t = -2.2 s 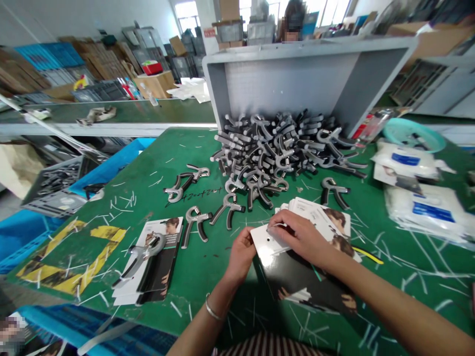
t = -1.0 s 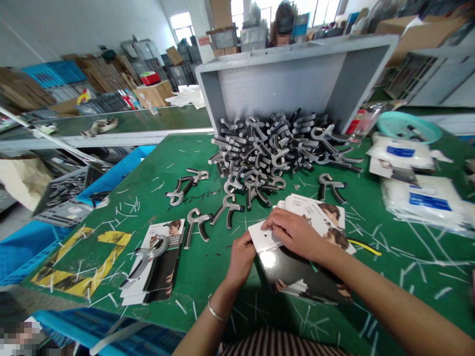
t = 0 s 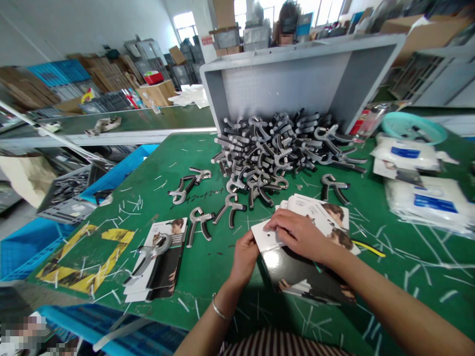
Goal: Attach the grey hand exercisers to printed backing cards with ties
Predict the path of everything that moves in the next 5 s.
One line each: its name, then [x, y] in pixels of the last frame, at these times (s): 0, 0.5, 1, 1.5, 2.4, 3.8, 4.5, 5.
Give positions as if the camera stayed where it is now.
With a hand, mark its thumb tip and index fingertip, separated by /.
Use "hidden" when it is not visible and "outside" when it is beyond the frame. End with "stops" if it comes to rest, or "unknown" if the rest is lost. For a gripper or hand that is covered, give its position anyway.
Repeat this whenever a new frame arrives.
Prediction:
printed backing card: [300, 263] [301, 264] [293, 225] [309, 238] [309, 238] [314, 241] [312, 240] [311, 239]
grey hand exerciser: [332, 186] [332, 186] [333, 185] [349, 168] [314, 232] [313, 241] [311, 238] [310, 238]
white zip tie: hidden hidden [284, 246] [306, 259] [306, 259] [306, 259] [306, 259] hidden
left hand: [269, 239]/[268, 228] [252, 224]/[253, 220] [279, 243]/[268, 229] [262, 230]/[259, 219] [289, 231]/[292, 221] [314, 228]/[317, 227] [310, 223]/[310, 223] [311, 227]/[313, 225]
right hand: [279, 229]/[267, 231] [268, 234]/[267, 236] [339, 186]/[341, 188] [348, 170]/[342, 179] [348, 240]/[344, 233] [326, 253]/[317, 248] [316, 229]/[317, 234] [314, 234]/[313, 242]

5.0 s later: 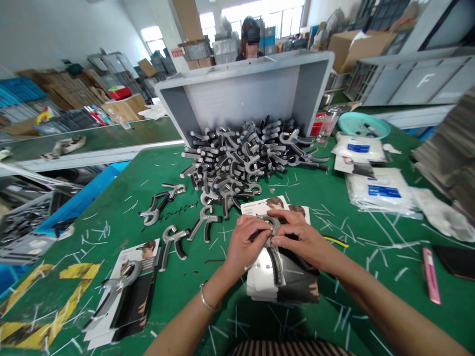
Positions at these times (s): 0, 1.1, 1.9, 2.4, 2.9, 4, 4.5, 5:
grey hand exerciser: [274, 243] [273, 247] [275, 240] [271, 242] [264, 244] [274, 240] stops
white zip tie: hidden hidden hidden hidden [252, 268] [271, 265] [268, 263] [271, 268]
left hand: [272, 232]/[274, 231] [271, 234]/[269, 237] [292, 269]/[292, 269] [271, 273]/[265, 265] [245, 272]/[244, 261] [268, 266]/[272, 265] [267, 268]/[267, 271] [274, 279]/[272, 267]
right hand: [273, 240]/[274, 247] [270, 242]/[272, 245] [275, 233]/[263, 225] [285, 279]/[280, 272] [265, 274]/[267, 277] [276, 265]/[282, 272] [271, 269]/[271, 266] [275, 270]/[276, 273]

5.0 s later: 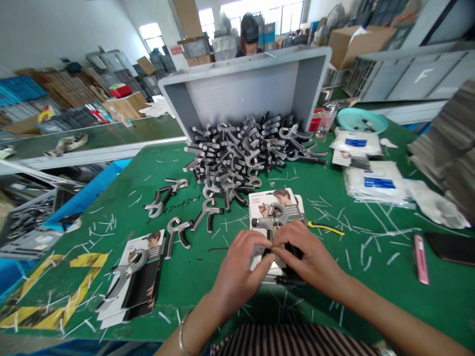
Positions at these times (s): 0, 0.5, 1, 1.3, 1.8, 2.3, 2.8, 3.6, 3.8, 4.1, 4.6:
printed backing card: [276, 231] [273, 233] [256, 229] [260, 217] [266, 223] [261, 224] [264, 201] [263, 203] [255, 209] [131, 249] [122, 268]
grey hand exerciser: [274, 223] [268, 229] [254, 225] [262, 219] [267, 222] [262, 221] [260, 203] [256, 204] [248, 207] [128, 251] [118, 266]
yellow and black cutting pliers: [324, 228] [324, 228] [322, 226] [302, 238] [283, 239] [282, 244] [262, 264] [256, 263] [253, 271] hidden hidden
white zip tie: [270, 248] [259, 249] hidden hidden hidden hidden hidden hidden hidden hidden hidden
left hand: [273, 257]/[271, 247] [248, 240]/[242, 226] [243, 233]/[236, 224] [249, 224]/[240, 210] [254, 229]/[247, 211] [248, 219]/[243, 210] [243, 215]/[243, 207] [239, 218]/[240, 210] [234, 225]/[230, 215] [130, 258]/[123, 252] unknown
right hand: [274, 249]/[275, 251] [321, 240]/[326, 223] [328, 229]/[320, 235] [327, 265]/[305, 258] [306, 254]/[295, 264] [293, 263]/[290, 271] [289, 285]/[253, 284] [268, 276]/[259, 287] [257, 288]/[253, 291] unknown

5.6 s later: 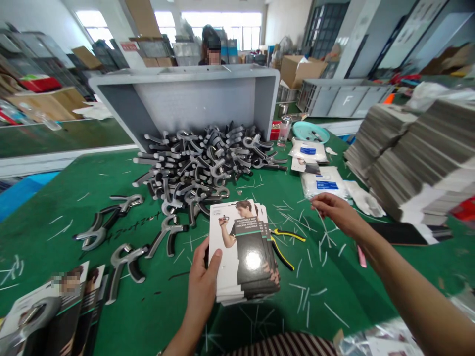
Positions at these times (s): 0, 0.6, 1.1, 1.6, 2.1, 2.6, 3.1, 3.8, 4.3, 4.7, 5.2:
printed backing card: [239, 244] [201, 256] [190, 266] [197, 262] [198, 263] [199, 264] [203, 265] [200, 264] [201, 256] [203, 254] [197, 252]
white zip tie: [312, 201] [248, 206] [219, 235] [204, 247] hidden hidden hidden hidden hidden hidden hidden
left hand: [220, 249]/[213, 236] [191, 259]/[188, 248] unknown
right hand: [313, 203]/[311, 204] [226, 229]/[227, 232] [204, 246]/[206, 248] [204, 247]/[203, 251] [203, 249]/[203, 252] [204, 249]/[203, 253] [205, 248]/[203, 251] [214, 246]/[207, 252] [220, 243]/[208, 247] [222, 236]/[212, 243] [215, 245]/[209, 241]

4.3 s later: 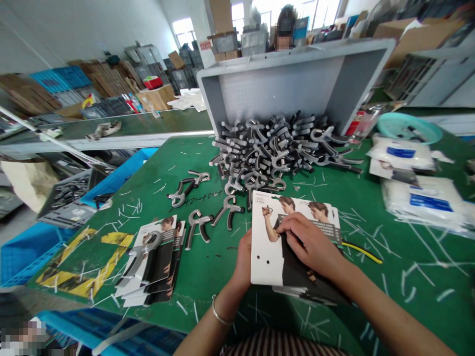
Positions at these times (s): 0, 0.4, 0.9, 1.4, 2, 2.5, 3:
printed backing card: [285, 240] [287, 239] [284, 235] [280, 236] [308, 236] stops
white zip tie: hidden hidden hidden [295, 231] [324, 233] hidden hidden
left hand: [271, 242]/[272, 243] [273, 241]/[275, 243] [271, 233]/[265, 222] [269, 237]/[265, 221] [298, 237]/[289, 223] stops
right hand: [289, 234]/[278, 234] [293, 228]/[283, 231] [286, 234]/[281, 229] [312, 231]/[306, 233] [363, 247]/[347, 233] outside [407, 317]/[386, 298]

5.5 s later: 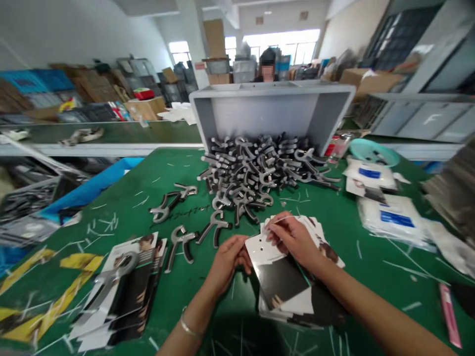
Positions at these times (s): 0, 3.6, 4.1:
grey hand exerciser: hidden [249, 198] [312, 189]
white zip tie: [269, 231] hidden [291, 294]
right hand: [272, 223]/[273, 225] [259, 206]/[258, 201] [329, 199]/[331, 197]

